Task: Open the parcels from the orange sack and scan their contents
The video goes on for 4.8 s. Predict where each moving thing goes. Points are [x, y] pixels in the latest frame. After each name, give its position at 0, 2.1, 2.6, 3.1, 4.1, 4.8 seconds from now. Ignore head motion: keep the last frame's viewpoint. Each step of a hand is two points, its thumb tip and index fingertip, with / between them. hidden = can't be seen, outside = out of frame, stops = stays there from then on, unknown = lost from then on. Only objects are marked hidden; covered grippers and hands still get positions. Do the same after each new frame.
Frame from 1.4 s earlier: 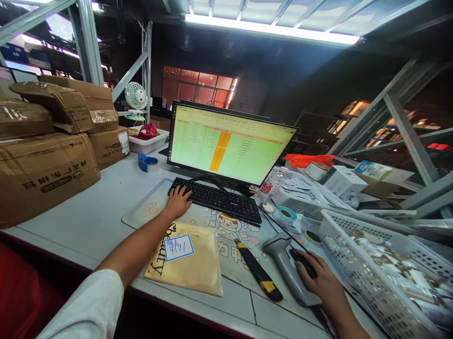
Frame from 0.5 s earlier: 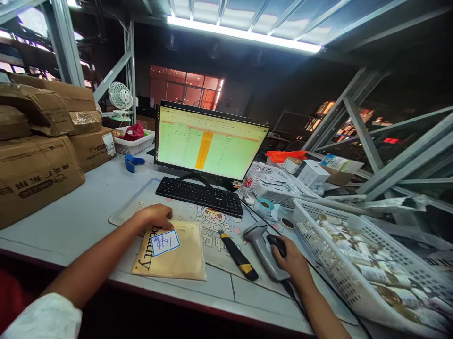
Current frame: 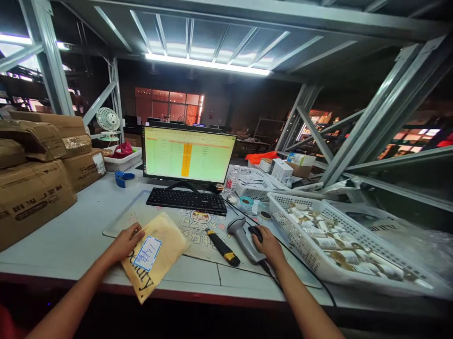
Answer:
white plastic mailer bag: hidden hidden hidden hidden [71, 225] [143, 234]
right hand: [254, 233]/[254, 227] outside outside outside [241, 243]/[243, 233] [235, 240]/[242, 234]

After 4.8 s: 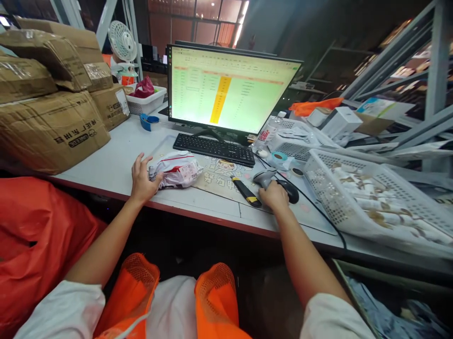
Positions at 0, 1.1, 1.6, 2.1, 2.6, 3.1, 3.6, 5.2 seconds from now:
white plastic mailer bag: [176, 170] [179, 182] [177, 183] [174, 182] [171, 181] [172, 180] [170, 179] [177, 180]
grey barcode scanner: [266, 182] [253, 172] [251, 176] [247, 179] [238, 174] [221, 164] [202, 153] [277, 176]
left hand: [164, 172]/[155, 157] [199, 193]/[198, 174] [193, 202]/[188, 177] [181, 181]/[184, 171] [192, 185]/[189, 173] [193, 191]/[183, 169] [195, 197]/[183, 168] [155, 164]/[156, 164]
right hand: [262, 188]/[270, 184] [253, 184]/[256, 185] [252, 189]/[253, 190] [248, 191]/[250, 192] [240, 186]/[245, 187] unknown

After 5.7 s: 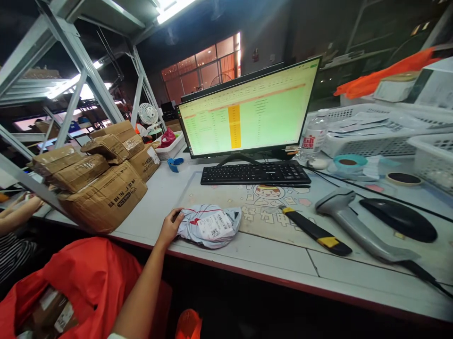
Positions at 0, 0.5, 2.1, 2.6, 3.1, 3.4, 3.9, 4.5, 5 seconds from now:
white plastic mailer bag: [209, 226] [206, 225] [204, 197] [225, 230] [228, 228] [232, 229] [231, 222] [226, 216] [226, 227]
black and yellow utility knife: [315, 232] [315, 232] [315, 232] [286, 215] [270, 219] [301, 228] [311, 239] stops
left hand: [184, 213]/[185, 210] [183, 215]/[184, 211] [198, 218]/[198, 214] [217, 267]/[226, 267] [215, 268]/[224, 269] [216, 231]/[218, 226] [223, 216]/[220, 215] [212, 211]/[214, 213] [211, 209]/[213, 210]

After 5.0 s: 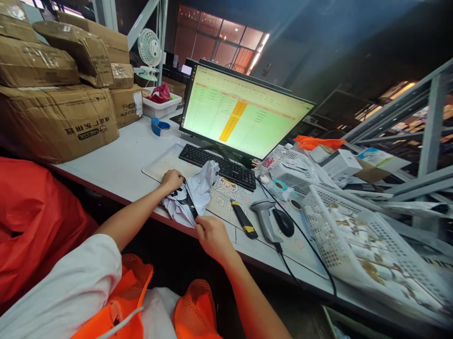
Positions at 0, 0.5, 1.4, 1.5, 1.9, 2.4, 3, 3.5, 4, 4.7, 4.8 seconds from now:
white plastic mailer bag: [192, 195] [203, 191] [203, 176] [209, 175] [260, 194] [234, 196] [257, 204] hidden hidden hidden hidden
clear oval zip case with blue trim: hidden hidden hidden hidden [241, 244] [218, 222] [237, 216] [184, 176] [195, 181] [193, 198] [193, 203]
beige adhesive bra: hidden hidden hidden hidden hidden hidden hidden [185, 173] [196, 180] hidden hidden
left hand: [182, 177]/[183, 180] [201, 193]/[200, 181] [189, 199]/[191, 192] [192, 201]/[193, 195] [203, 243]/[208, 231] [217, 244]/[224, 208] [210, 221]/[206, 215] [172, 175]/[170, 173] [182, 181]/[180, 177] [192, 206]/[178, 182] [194, 199]/[181, 183]
right hand: [199, 223]/[196, 231] [214, 207]/[211, 213] [215, 192]/[212, 176] [220, 193]/[216, 180] [273, 213]/[279, 200] [247, 203]/[242, 202] [285, 214]/[282, 209] unknown

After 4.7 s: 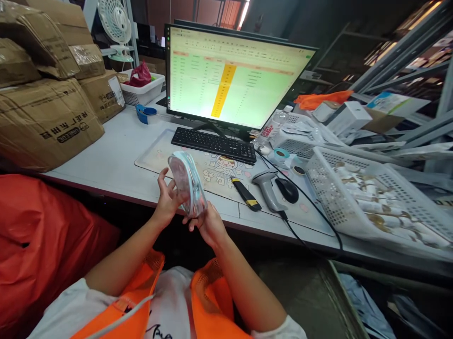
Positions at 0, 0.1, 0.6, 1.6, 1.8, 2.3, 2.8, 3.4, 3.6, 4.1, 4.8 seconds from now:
clear oval zip case with blue trim: [188, 185] [189, 189] [190, 193] [202, 193] [211, 206] [221, 210] [205, 239] [199, 194] [203, 185] [199, 177] [175, 169]
beige adhesive bra: hidden hidden hidden hidden hidden hidden hidden hidden hidden [200, 191] [239, 190]
left hand: [186, 192]/[170, 170] [188, 185]/[174, 171] [189, 188]/[181, 179] [198, 178]/[202, 183] [208, 192]/[214, 190] [199, 192]/[209, 194] [197, 204]/[204, 202] [187, 213]/[192, 182] [194, 201]/[193, 181] [191, 167]/[186, 178] [188, 183]/[188, 174]
right hand: [198, 196]/[188, 201] [201, 197]/[195, 200] [212, 201]/[205, 195] [224, 183]/[225, 189] [240, 175]/[241, 180] [258, 194]/[258, 193] [226, 213]/[225, 215] [212, 167]/[213, 169] [225, 179]/[225, 176] [194, 199]/[193, 190] [240, 206]/[242, 203]

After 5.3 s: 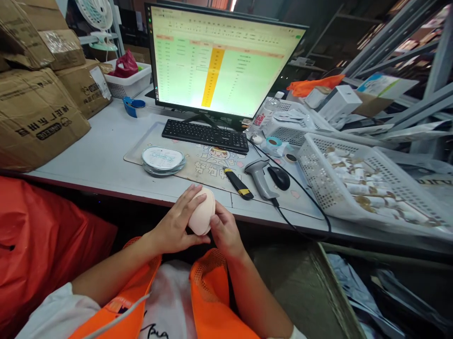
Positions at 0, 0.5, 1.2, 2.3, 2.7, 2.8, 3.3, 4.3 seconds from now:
beige adhesive bra: [202, 211] [206, 206] [200, 195] [199, 185] [198, 187] [198, 187] [204, 194] [205, 166]
left hand: [208, 239]/[206, 194] [199, 220]/[201, 209] [194, 202]/[195, 205] [136, 161]/[141, 163] [138, 165]/[144, 165] [137, 165]/[142, 167] [208, 217]/[204, 207] [167, 166]/[165, 157]
right hand: [212, 216]/[198, 208] [205, 216]/[205, 225] [198, 204]/[196, 203] [250, 208]/[246, 220] [245, 210]/[237, 211] [245, 209]/[237, 207] [207, 202]/[204, 187] [213, 158]/[217, 150]

